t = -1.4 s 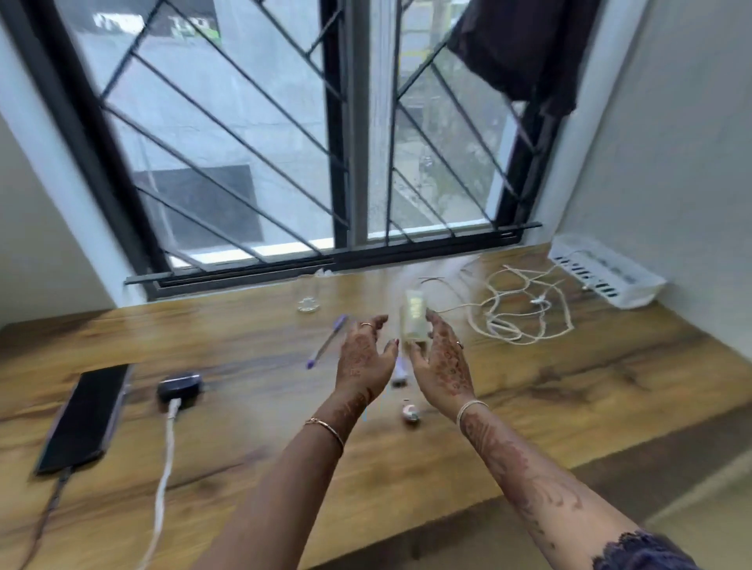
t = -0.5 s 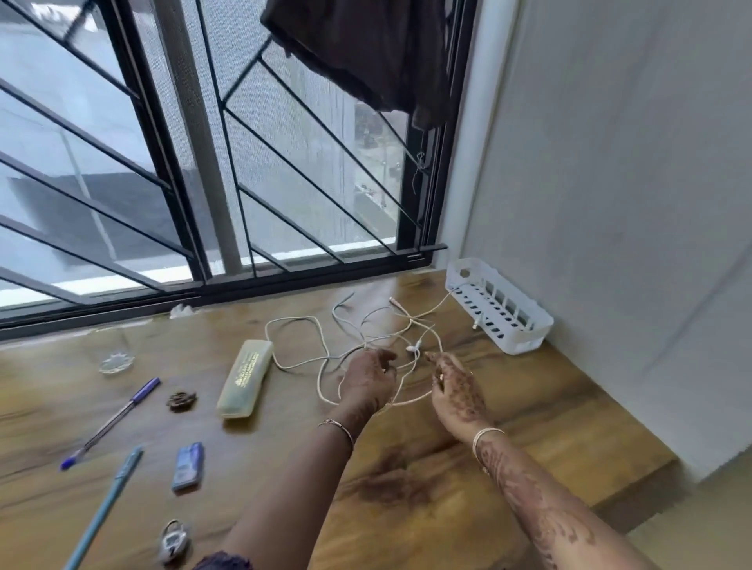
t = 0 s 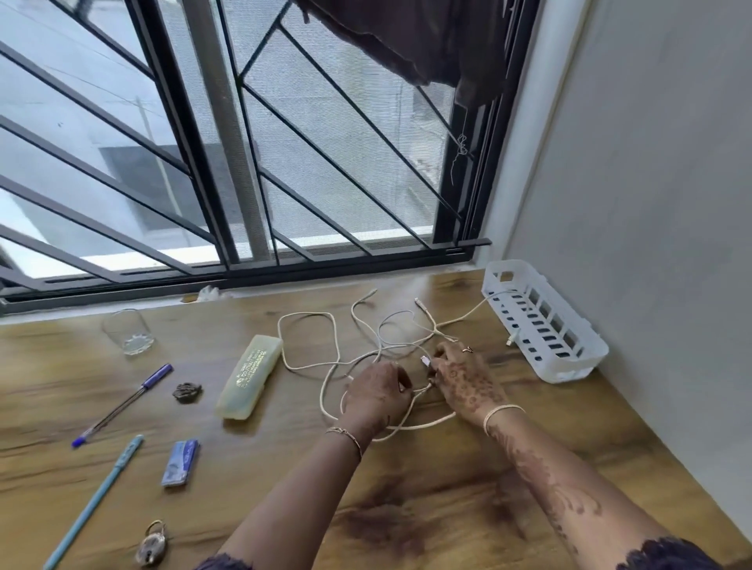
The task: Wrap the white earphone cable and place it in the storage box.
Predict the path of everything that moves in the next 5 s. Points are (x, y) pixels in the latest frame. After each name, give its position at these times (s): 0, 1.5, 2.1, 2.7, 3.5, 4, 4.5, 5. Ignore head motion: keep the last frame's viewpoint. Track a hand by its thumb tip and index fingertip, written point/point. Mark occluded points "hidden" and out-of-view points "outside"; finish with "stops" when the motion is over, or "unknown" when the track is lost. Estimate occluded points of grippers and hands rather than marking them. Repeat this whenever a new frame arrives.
white cable: (414, 360) (351, 327) (367, 297) (401, 331) (347, 290) (335, 283) (342, 273) (321, 279)
left hand: (412, 387)/(410, 381) (320, 242)/(341, 251) (334, 268)/(353, 284) (311, 236)/(329, 242) (323, 250)/(350, 274) (320, 246)/(343, 253) (338, 252)/(363, 272) (311, 242)/(338, 248)
right hand: (435, 370)/(431, 369) (340, 295)/(330, 302) (341, 251)/(354, 277) (333, 287)/(343, 302) (338, 246)/(350, 271) (351, 304)/(358, 324) (348, 226)/(364, 246) (340, 303)/(344, 323)

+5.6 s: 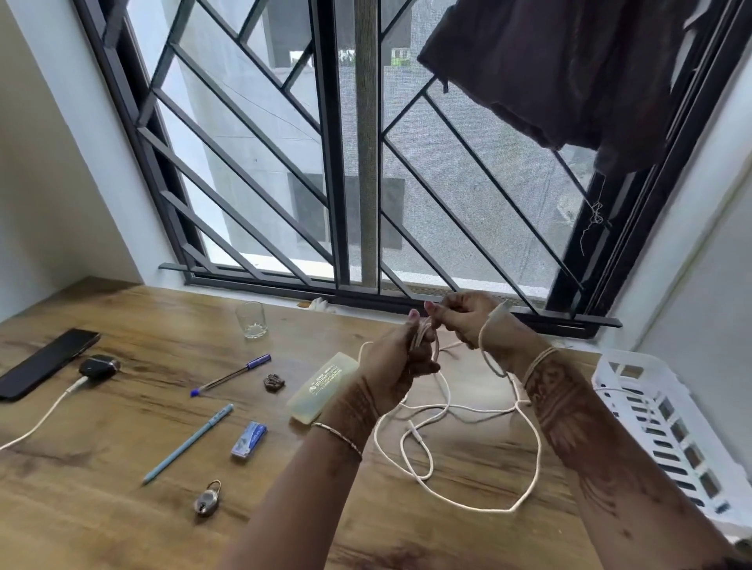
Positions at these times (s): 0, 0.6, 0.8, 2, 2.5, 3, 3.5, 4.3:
white cable: (422, 333) (404, 334) (403, 349) (414, 377) (407, 376) (407, 374) (413, 371) (417, 373)
left hand: (419, 312)/(435, 336) (390, 307)/(403, 324) (392, 309)/(409, 324) (407, 333)/(392, 366) (405, 344)/(391, 364) (398, 348)/(377, 369) (410, 342)/(400, 359) (402, 340)/(410, 363)
right hand: (422, 304)/(433, 323) (417, 365)/(412, 373) (412, 396)/(399, 390) (414, 373)/(412, 372) (420, 375)/(419, 370) (419, 363)/(406, 380) (417, 374)/(418, 375) (419, 366)/(419, 352)

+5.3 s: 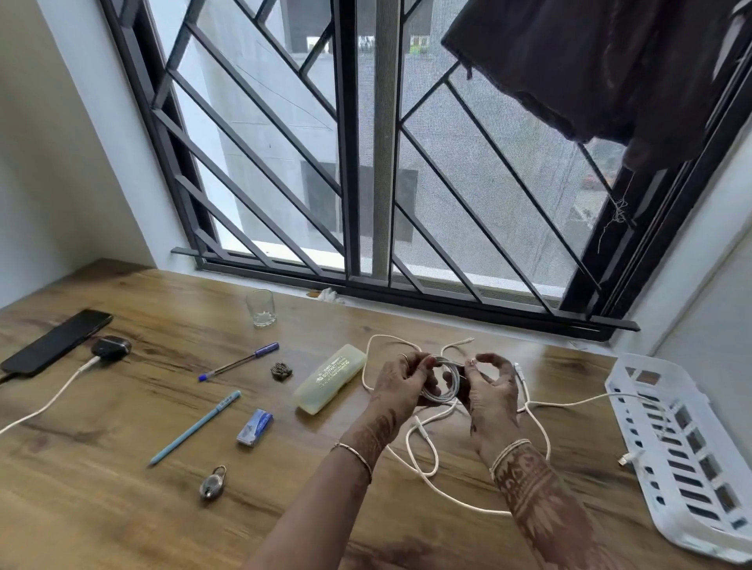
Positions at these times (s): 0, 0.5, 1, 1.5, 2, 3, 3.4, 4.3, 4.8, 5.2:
white cable: (441, 380) (432, 372) (440, 371) (451, 367) (464, 375) (670, 373) (653, 382) (643, 388) (654, 403) (665, 417)
white cable: (472, 509) (472, 509) (472, 509) (472, 509) (472, 509) (528, 497) (523, 492) (525, 499) stops
left hand: (429, 359)/(436, 362) (426, 355)/(433, 357) (432, 350)/(438, 358) (441, 351)/(445, 357) (457, 362)/(460, 367) (640, 379)/(642, 381) (626, 392)/(621, 382) (591, 368)/(592, 369) (591, 366)/(590, 366) (592, 362)/(590, 364)
right hand: (464, 361)/(473, 354) (436, 372)/(431, 369) (446, 374)/(447, 358) (445, 366)/(462, 358) (480, 361)/(481, 368) (685, 360)/(689, 361) (687, 368)/(674, 370) (679, 383)/(661, 379) unknown

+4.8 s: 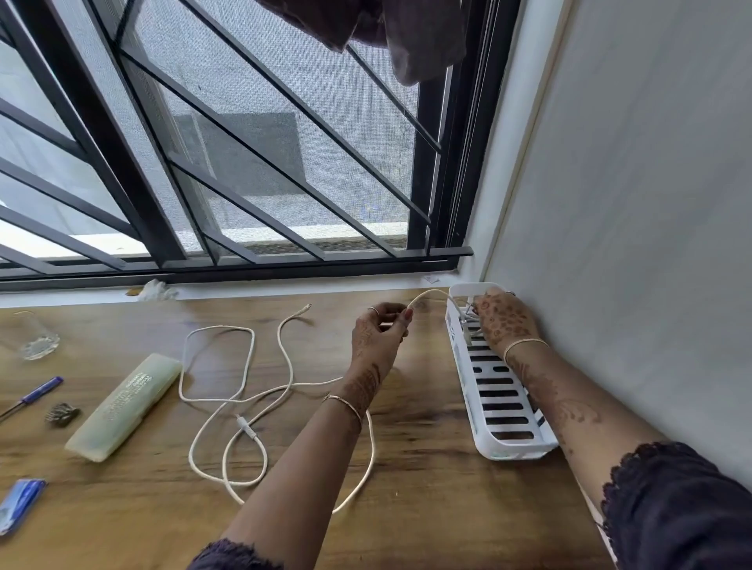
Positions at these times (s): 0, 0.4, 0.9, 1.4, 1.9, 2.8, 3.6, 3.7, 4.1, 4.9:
white cable: (370, 464) (371, 463) (370, 465) (346, 501) outside (262, 505) (280, 495) (307, 459) (287, 393) (201, 311)
left hand: (412, 310)/(410, 311) (410, 306)/(409, 309) (395, 303)/(397, 305) (320, 307)/(339, 331) (214, 304)/(220, 326) (176, 312)/(193, 349) (186, 296)/(189, 311) (189, 296)/(200, 310) (220, 335)/(235, 356) (177, 257)/(184, 271)

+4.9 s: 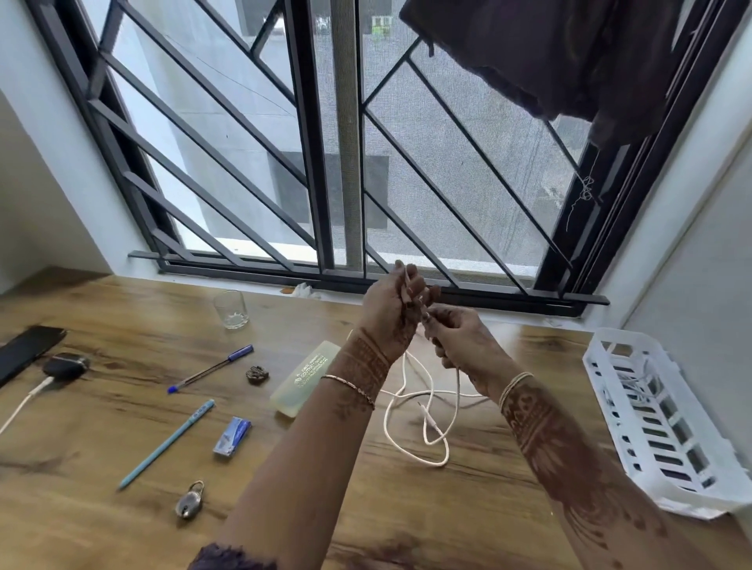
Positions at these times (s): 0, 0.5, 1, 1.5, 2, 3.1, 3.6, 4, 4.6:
white cable: (417, 308) (410, 292) (408, 274) (413, 309) (420, 355) (430, 357) (425, 371) (422, 366) (417, 366)
left hand: (403, 263)/(417, 275) (401, 287)/(412, 312) (396, 241)/(418, 266) (404, 276)/(412, 299) (399, 321)/(411, 347) (427, 334)/(438, 375) (415, 334)/(406, 369) (420, 332)/(401, 364) (406, 327)/(396, 358)
right hand: (422, 317)/(414, 326) (431, 258)/(426, 278) (422, 284)/(416, 298) (411, 316)/(419, 334) (408, 321)/(427, 346) (429, 331)/(440, 344) (423, 370)/(411, 364) (421, 377)/(413, 367) (414, 366)/(410, 357)

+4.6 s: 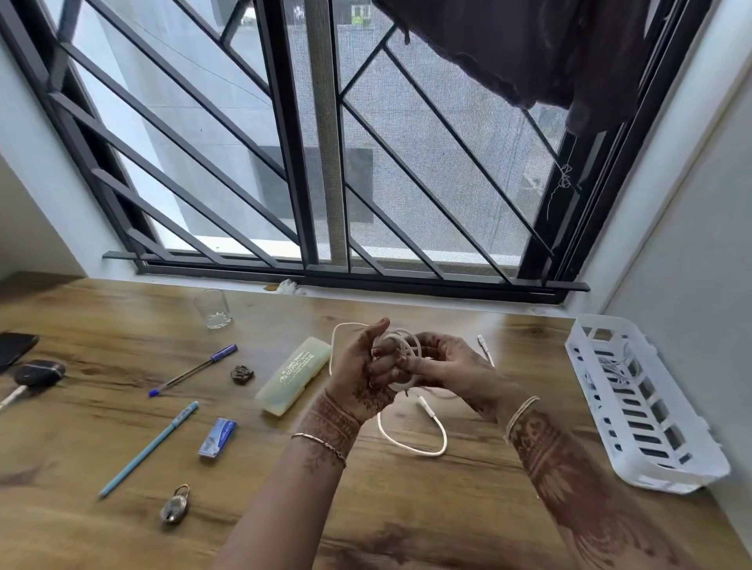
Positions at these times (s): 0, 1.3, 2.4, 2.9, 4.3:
left hand: (390, 321)/(380, 352) (398, 323)/(379, 357) (391, 325)/(406, 348) (391, 325)/(400, 345) (397, 340)/(404, 339)
right hand: (399, 359)/(395, 351) (406, 339)/(406, 329) (406, 356)/(401, 348) (399, 354)/(399, 340) (411, 355)/(413, 342)

